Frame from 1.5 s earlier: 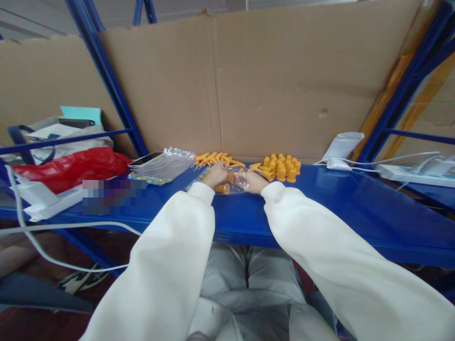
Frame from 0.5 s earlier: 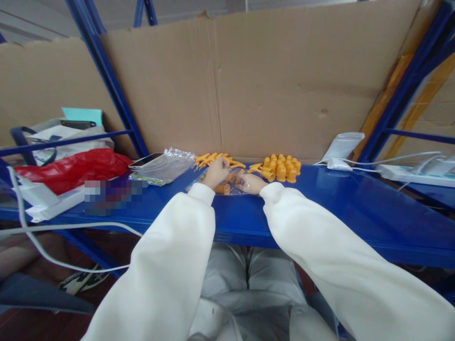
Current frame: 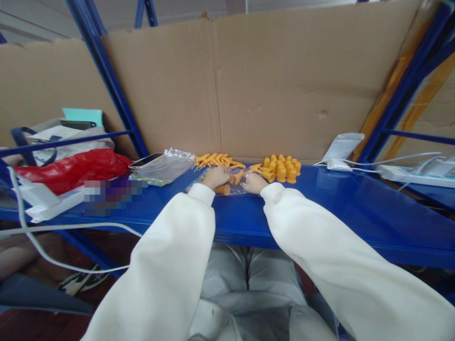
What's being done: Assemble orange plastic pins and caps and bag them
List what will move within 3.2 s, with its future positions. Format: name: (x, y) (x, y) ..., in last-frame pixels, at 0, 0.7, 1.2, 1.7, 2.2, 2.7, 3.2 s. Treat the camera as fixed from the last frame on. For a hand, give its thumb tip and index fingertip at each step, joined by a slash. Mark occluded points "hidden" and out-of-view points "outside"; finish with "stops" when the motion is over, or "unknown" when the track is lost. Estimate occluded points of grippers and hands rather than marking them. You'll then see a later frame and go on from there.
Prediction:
orange plastic claw piece: (265, 174) (263, 174) (262, 173) (263, 160) (267, 148) (251, 152) (231, 155)
left hand: (225, 176)/(228, 177) (226, 178)/(225, 178) (225, 177)/(223, 179) (226, 176)/(224, 178) (228, 164)/(227, 170) (243, 168)/(243, 158) (243, 151)/(236, 160)
right hand: (241, 183)/(237, 179) (249, 174)/(243, 178) (260, 177)/(257, 176) (262, 161)/(262, 154) (260, 152)/(264, 134) (244, 157)/(244, 140) (239, 165)/(239, 161)

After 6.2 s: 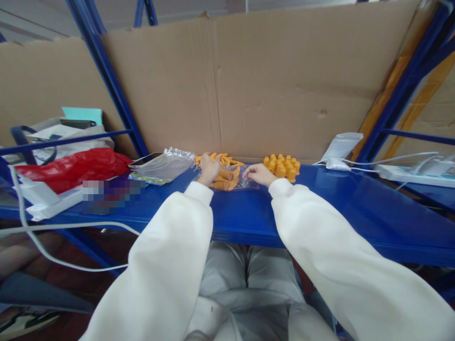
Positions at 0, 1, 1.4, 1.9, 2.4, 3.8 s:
orange plastic claw piece: hidden (258, 161) (243, 148) (226, 150) (222, 154) hidden
left hand: (221, 156)/(215, 154) (230, 165)/(232, 167) (234, 162)/(235, 147) (232, 151)/(232, 151) (232, 143)/(232, 156) (238, 169)/(249, 163)
right hand: (246, 175)/(241, 177) (260, 167)/(255, 164) (246, 156)/(242, 151) (240, 159)/(234, 150) (240, 159)/(236, 160) (259, 154)/(255, 152)

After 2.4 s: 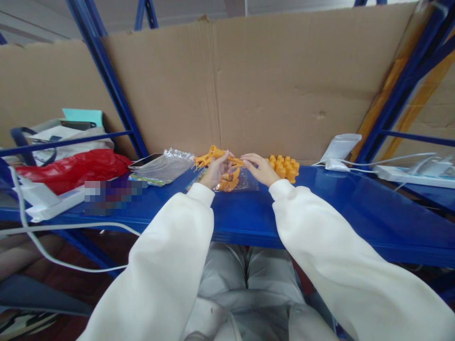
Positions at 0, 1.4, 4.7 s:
left hand: (231, 144)/(232, 157) (238, 170)/(248, 164) (225, 165)/(223, 165)
right hand: (240, 160)/(236, 161) (258, 155)/(254, 153) (241, 182)/(234, 182)

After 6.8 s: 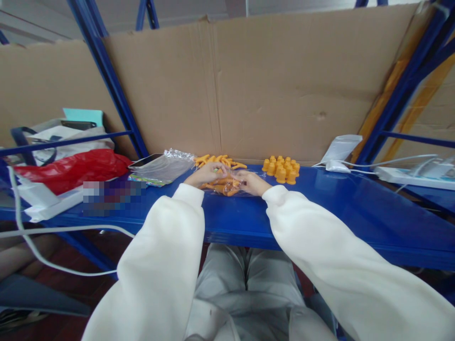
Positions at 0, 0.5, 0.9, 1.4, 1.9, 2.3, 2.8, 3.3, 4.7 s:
right hand: (235, 183)/(226, 182) (235, 186)/(227, 187) (234, 187)/(225, 185) (231, 189)/(224, 190) (228, 188)/(220, 187) (228, 192)/(226, 194) (236, 176)/(233, 182) (238, 182)/(242, 186) unknown

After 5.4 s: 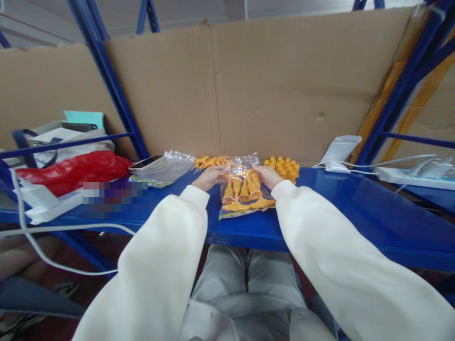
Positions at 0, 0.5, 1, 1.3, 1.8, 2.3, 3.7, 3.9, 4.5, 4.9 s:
right hand: (251, 166)/(249, 171) (252, 170)/(252, 171) (254, 167)/(255, 172) (253, 172)/(256, 173) (252, 173)/(257, 175) (254, 173)/(255, 173) (258, 178)/(260, 176) (257, 179)/(259, 176) (259, 180)/(260, 177) (261, 181)/(260, 178)

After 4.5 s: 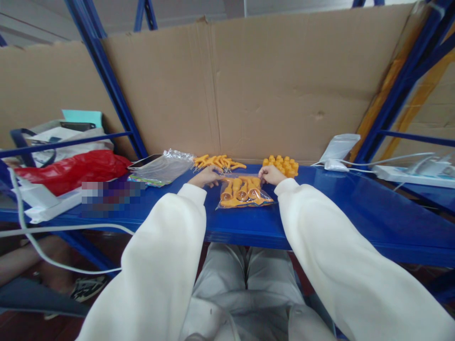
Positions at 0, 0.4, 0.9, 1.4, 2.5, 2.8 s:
left hand: (226, 180)/(224, 174) (228, 185)/(223, 179) (226, 187)/(228, 180) (221, 185)/(223, 177) (239, 178)/(239, 177) (239, 179)/(238, 179)

